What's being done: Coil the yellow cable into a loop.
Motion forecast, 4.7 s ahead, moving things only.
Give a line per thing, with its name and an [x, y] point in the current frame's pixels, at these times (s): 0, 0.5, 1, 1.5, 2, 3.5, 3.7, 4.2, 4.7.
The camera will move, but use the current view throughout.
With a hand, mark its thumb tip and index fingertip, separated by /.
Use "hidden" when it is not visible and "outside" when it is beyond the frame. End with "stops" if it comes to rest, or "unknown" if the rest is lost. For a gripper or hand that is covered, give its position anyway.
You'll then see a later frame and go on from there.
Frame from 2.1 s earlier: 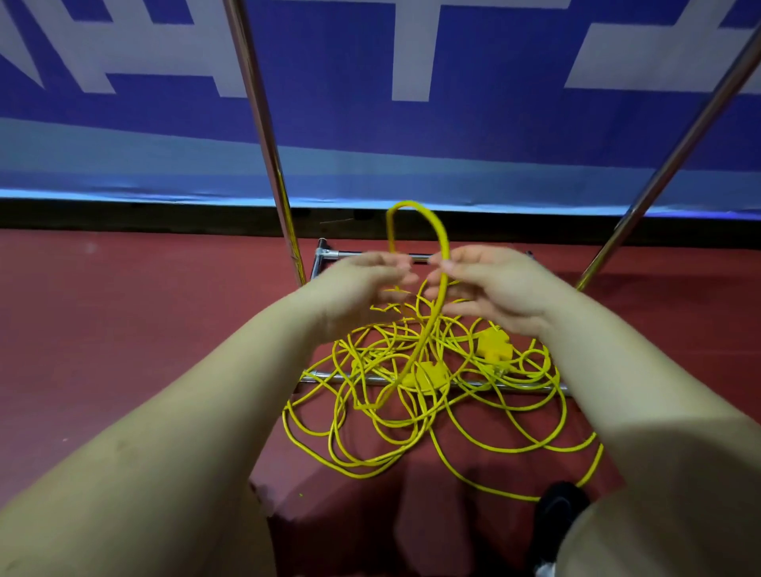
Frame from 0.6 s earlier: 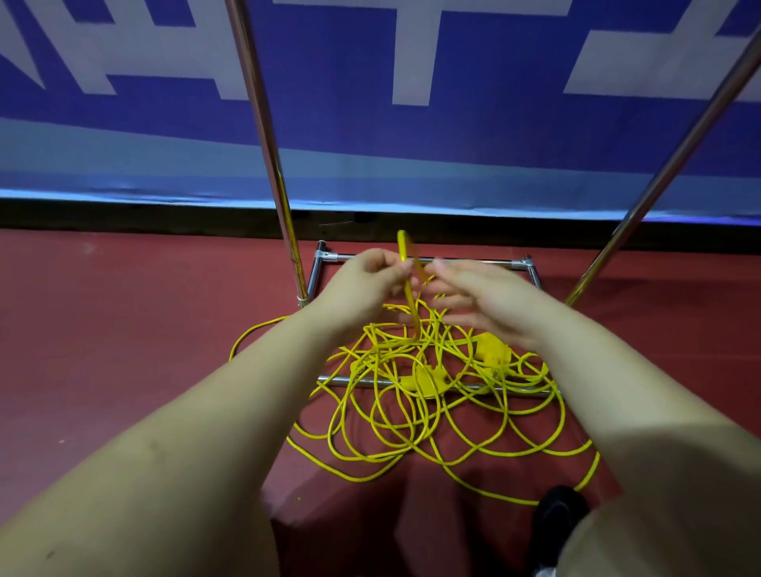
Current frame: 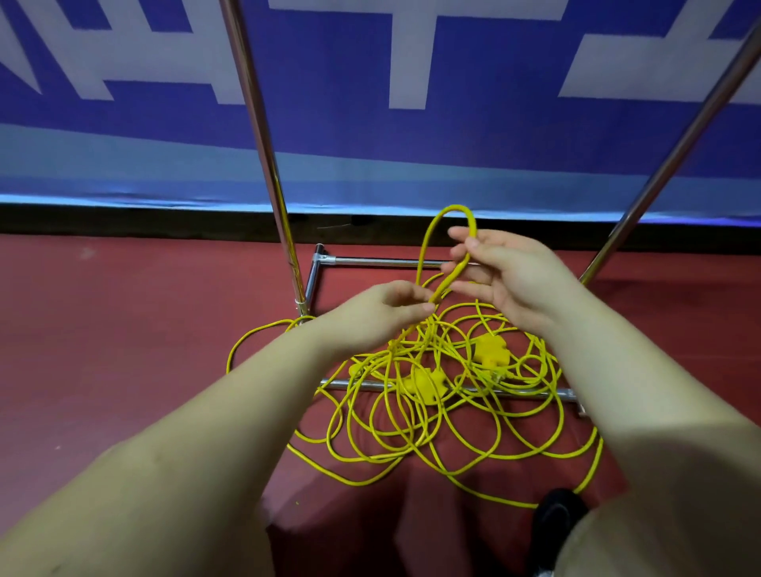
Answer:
left hand: [433, 305]/[439, 300] [395, 237]/[397, 246] [420, 293]/[433, 301] [410, 264]/[418, 267] [429, 304]/[441, 309] [393, 238]/[404, 237] [423, 288]/[439, 286] [403, 251]/[417, 246] [434, 337]/[444, 332]
right hand: [461, 239]/[448, 231] [409, 320]/[401, 299] [477, 222]/[464, 218] [435, 277]/[425, 277] [466, 240]/[456, 231] [418, 304]/[418, 301] [455, 241]/[454, 240] [415, 299]/[406, 293] [487, 224]/[487, 228]

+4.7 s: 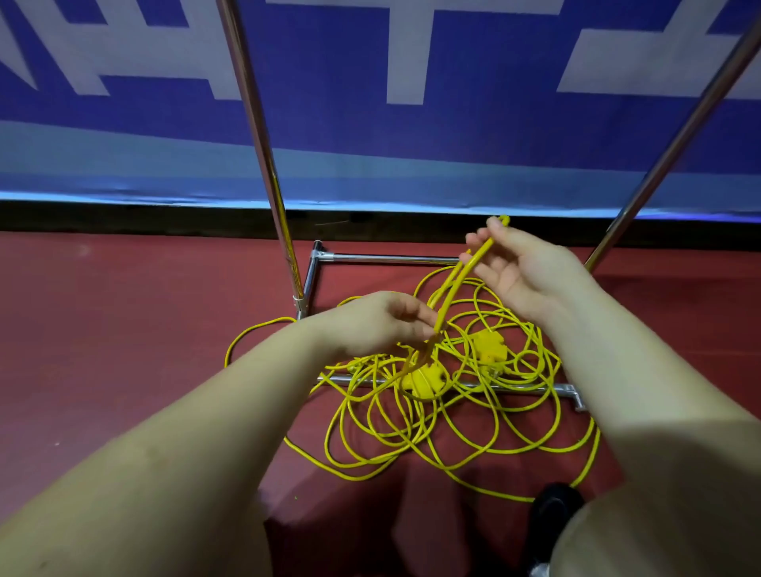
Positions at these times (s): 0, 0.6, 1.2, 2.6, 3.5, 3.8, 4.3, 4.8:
left hand: [431, 331]/[441, 326] [390, 241]/[401, 239] [408, 259]/[418, 260] [428, 293]/[438, 291] [423, 278]/[430, 282] [428, 325]/[435, 316] [395, 246]/[398, 241] [422, 296]/[438, 294]
right hand: [483, 219]/[483, 222] [409, 297]/[401, 291] [439, 258]/[432, 253] [457, 240]/[448, 235] [438, 260]/[431, 255] [484, 222]/[479, 217] [413, 305]/[414, 289] [477, 226]/[476, 221]

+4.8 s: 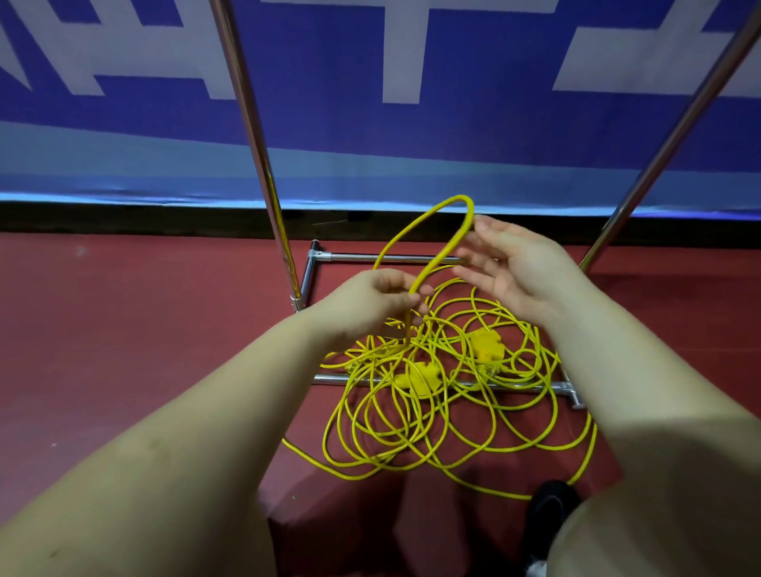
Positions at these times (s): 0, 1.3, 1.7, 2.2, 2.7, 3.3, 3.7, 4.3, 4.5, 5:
left hand: [417, 295]/[433, 293] [396, 245]/[405, 243] [415, 278]/[431, 275] [444, 337]/[453, 325] [378, 232]/[381, 231] [410, 281]/[425, 281] [381, 233]/[389, 232] [407, 262]/[419, 256] [396, 245]/[405, 235] [439, 320]/[442, 307]
right hand: [471, 224]/[470, 219] [399, 312]/[392, 307] [464, 214]/[450, 219] [504, 200]/[495, 206] [412, 314]/[405, 305] [451, 243]/[441, 246] [424, 272]/[416, 272] [420, 284]/[411, 288] [415, 302]/[406, 301] [467, 230]/[459, 226]

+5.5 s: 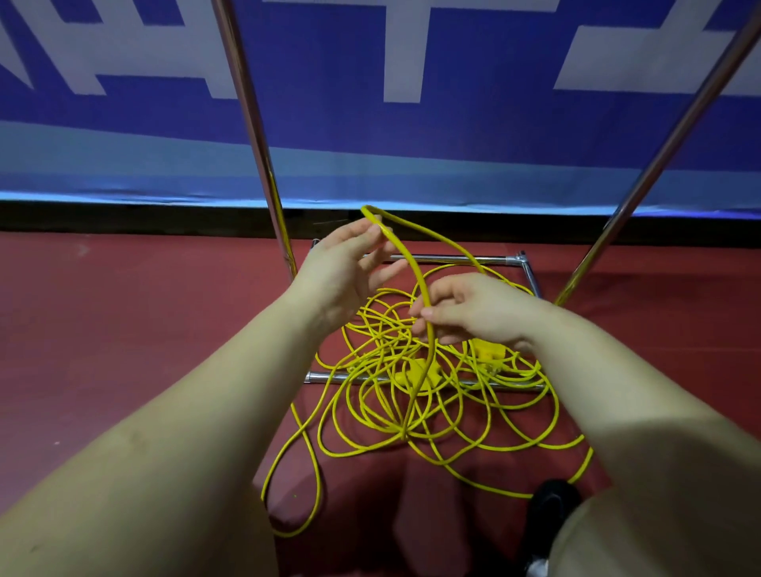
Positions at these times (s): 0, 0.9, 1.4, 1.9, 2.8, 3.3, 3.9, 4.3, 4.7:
left hand: [382, 226]/[386, 220] [377, 224]/[380, 224] [424, 289]/[431, 293] [377, 229]/[386, 226] [380, 225]/[390, 216] [414, 272]/[427, 278] [419, 272]/[437, 273] [427, 279]/[440, 276] [383, 231]/[397, 223]
right hand: [416, 310]/[407, 314] [403, 314]/[399, 303] [464, 218]/[458, 228] [405, 314]/[401, 310] [399, 308]/[393, 301] [485, 198]/[465, 200] [435, 243]/[434, 241] [447, 238]/[440, 243] [426, 282]/[418, 282]

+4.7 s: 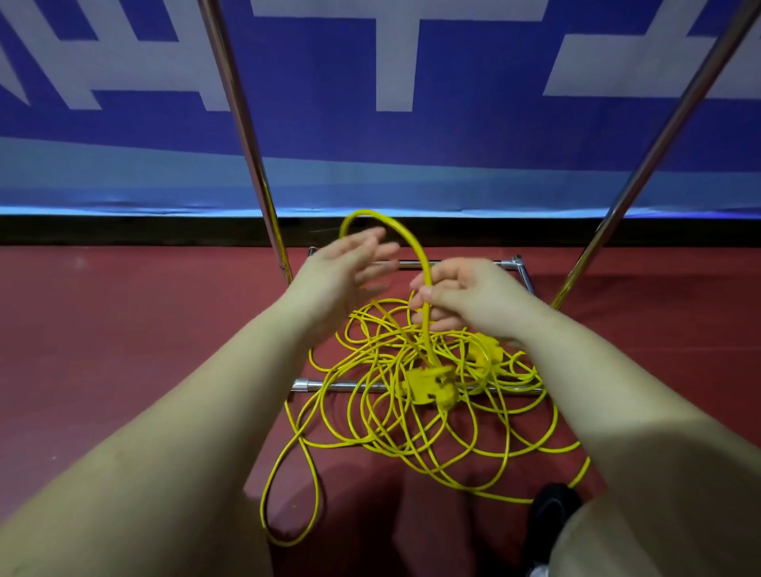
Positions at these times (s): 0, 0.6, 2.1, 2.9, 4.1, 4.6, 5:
yellow extension cable: [426, 366] [420, 367] [416, 359] [420, 359] [412, 359] stops
left hand: [375, 240]/[389, 232] [388, 244]/[408, 257] [409, 269]/[421, 259] [397, 249]/[421, 275] [382, 239]/[404, 251] [343, 219]/[358, 215] [351, 222]/[363, 222]
right hand: [418, 289]/[411, 289] [407, 287]/[396, 292] [417, 261]/[407, 230] [413, 292]/[410, 250] [426, 238]/[427, 236] [422, 264]/[417, 264] [375, 304]/[379, 283]

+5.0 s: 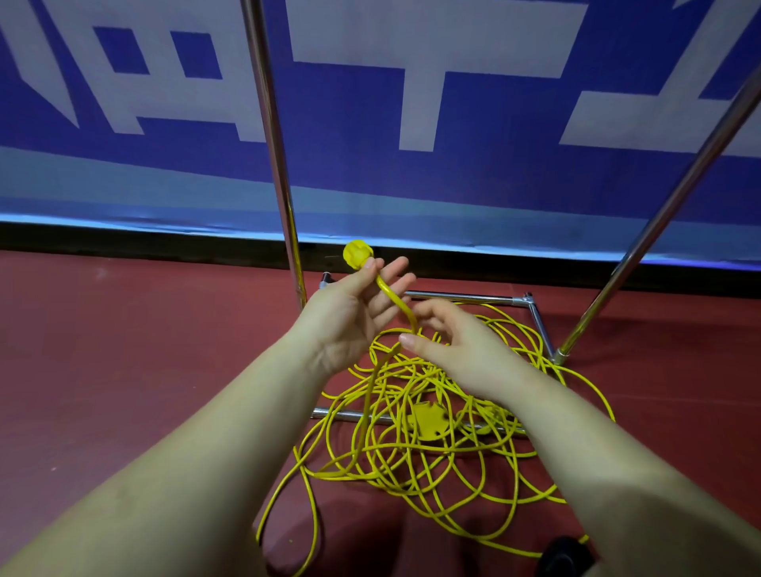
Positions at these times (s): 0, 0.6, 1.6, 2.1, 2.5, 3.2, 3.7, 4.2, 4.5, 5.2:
left hand: [376, 258]/[388, 259] [340, 241]/[352, 248] [261, 242]/[280, 260] [413, 316]/[419, 332] [428, 309]/[438, 326] [368, 304]/[362, 318] [383, 300]/[394, 312] [414, 325]/[423, 346] [416, 290]/[395, 323] [354, 271]/[372, 272]
right hand: [395, 339]/[399, 319] [470, 281]/[464, 296] [470, 323]/[478, 349] [486, 291]/[480, 292] [488, 265]/[467, 278] [484, 294]/[486, 301] [464, 293]/[470, 333] [420, 340]/[418, 343] [428, 322]/[429, 326] [428, 382]/[439, 391]

